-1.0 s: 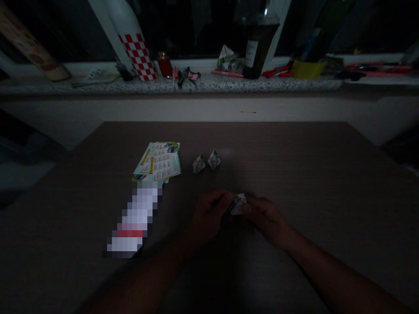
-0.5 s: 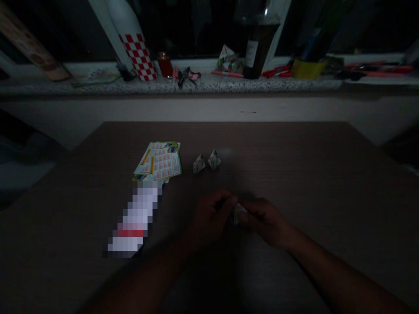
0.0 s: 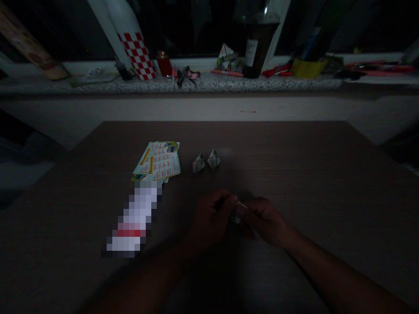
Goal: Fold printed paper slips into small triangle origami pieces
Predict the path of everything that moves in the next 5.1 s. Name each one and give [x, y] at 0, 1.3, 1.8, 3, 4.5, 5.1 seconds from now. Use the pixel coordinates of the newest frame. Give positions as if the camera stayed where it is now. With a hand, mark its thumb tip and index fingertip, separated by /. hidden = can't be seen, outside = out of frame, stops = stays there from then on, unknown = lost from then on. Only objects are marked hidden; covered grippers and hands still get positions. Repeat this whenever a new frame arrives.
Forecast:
small folded paper origami piece: [238, 211] [238, 209] [243, 194] [246, 209] [241, 208] [237, 204]
left hand: [235, 197]/[236, 207] [235, 202]/[236, 206] [230, 196]/[230, 197] [247, 208]/[243, 217] [242, 204]/[237, 211] [228, 195]/[229, 198]
right hand: [236, 210]/[245, 231] [241, 200]/[241, 206] [254, 182]/[253, 184] [247, 191]/[247, 190] [251, 197]/[255, 220] [244, 205]/[241, 204]

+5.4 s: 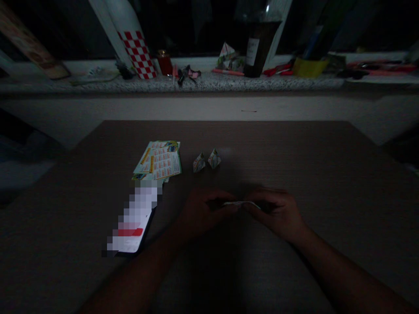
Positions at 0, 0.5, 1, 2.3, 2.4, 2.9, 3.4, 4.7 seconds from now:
small folded paper origami piece: [241, 205] [240, 208] [241, 210] [246, 199] [245, 194] [241, 195] [236, 197] [218, 180]
left hand: [237, 209]/[237, 202] [241, 210]/[238, 214] [243, 212]/[241, 217] [237, 208]/[239, 198] [237, 204]/[240, 196] [239, 203]/[240, 187] [234, 201]/[230, 191] [219, 182]/[216, 180]
right hand: [244, 205]/[243, 207] [243, 209]/[244, 211] [241, 211]/[241, 212] [255, 188]/[247, 199] [257, 193]/[246, 193] [241, 199]/[238, 199] [240, 203]/[244, 196] [225, 189]/[221, 197]

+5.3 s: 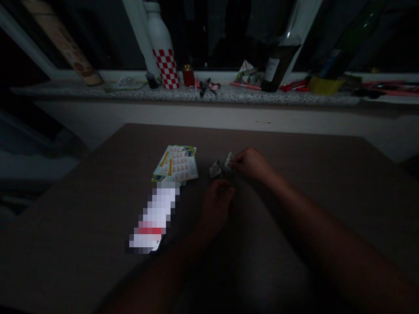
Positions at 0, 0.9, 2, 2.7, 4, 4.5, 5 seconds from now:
green and white printed paper slip: [182, 167] [182, 167] [187, 156] [258, 205] stops
left hand: [234, 189]/[232, 186] [228, 189]/[227, 183] [193, 163]/[191, 166] [251, 200]/[244, 195] [248, 200]/[247, 203] stops
right hand: [233, 165]/[234, 170] [229, 165]/[231, 170] [239, 188]/[235, 181] [263, 204]/[261, 189] [258, 203]/[259, 189] stops

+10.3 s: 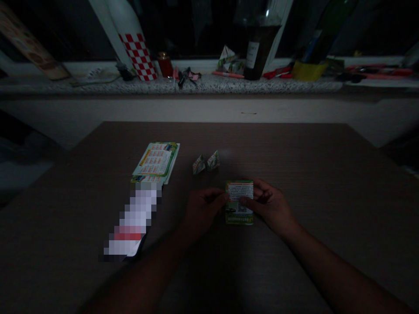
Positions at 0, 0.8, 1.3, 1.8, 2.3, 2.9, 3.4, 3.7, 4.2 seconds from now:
green and white printed paper slip: [240, 202] [237, 202] [228, 199] [228, 203] [228, 203] [228, 203] [228, 193] [241, 187] [240, 191]
left hand: [230, 195]/[229, 200] [226, 193]/[227, 196] [219, 192]/[220, 195] [219, 193]/[218, 196] [219, 193]/[218, 196] [219, 193]/[217, 196] [217, 187]/[219, 191] [224, 193]/[227, 193] [229, 197]/[225, 186]
right hand: [241, 199]/[241, 186] [241, 197]/[240, 185] [245, 193]/[247, 178] [238, 200]/[236, 185] [240, 213]/[237, 196] [242, 220]/[239, 186] [244, 201]/[244, 182] [252, 188]/[245, 194] [249, 193]/[257, 186]

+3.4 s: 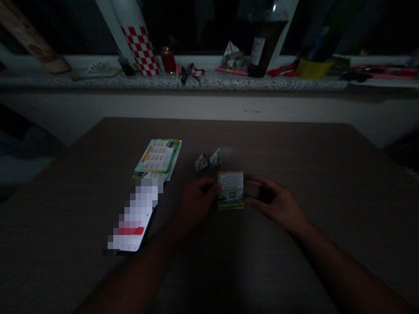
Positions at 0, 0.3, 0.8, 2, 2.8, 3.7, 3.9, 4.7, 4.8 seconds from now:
green and white printed paper slip: [230, 190] [244, 185] [243, 189] [238, 188] [240, 196] [243, 196] [243, 192] [244, 193] [243, 196]
left hand: [220, 184]/[221, 188] [226, 190]/[229, 190] [231, 194]/[227, 183] [231, 195]/[221, 175] [240, 202]/[239, 203] [238, 202]/[238, 204] [237, 200]/[236, 206] [232, 199]/[233, 200] [234, 201]/[235, 203]
right hand: [246, 199]/[247, 180] [255, 185]/[248, 191] [252, 191]/[260, 183] [255, 198]/[253, 196] [247, 205]/[248, 204] [251, 201]/[252, 202] [256, 193]/[258, 195] [258, 198]/[257, 196] [254, 202]/[253, 203]

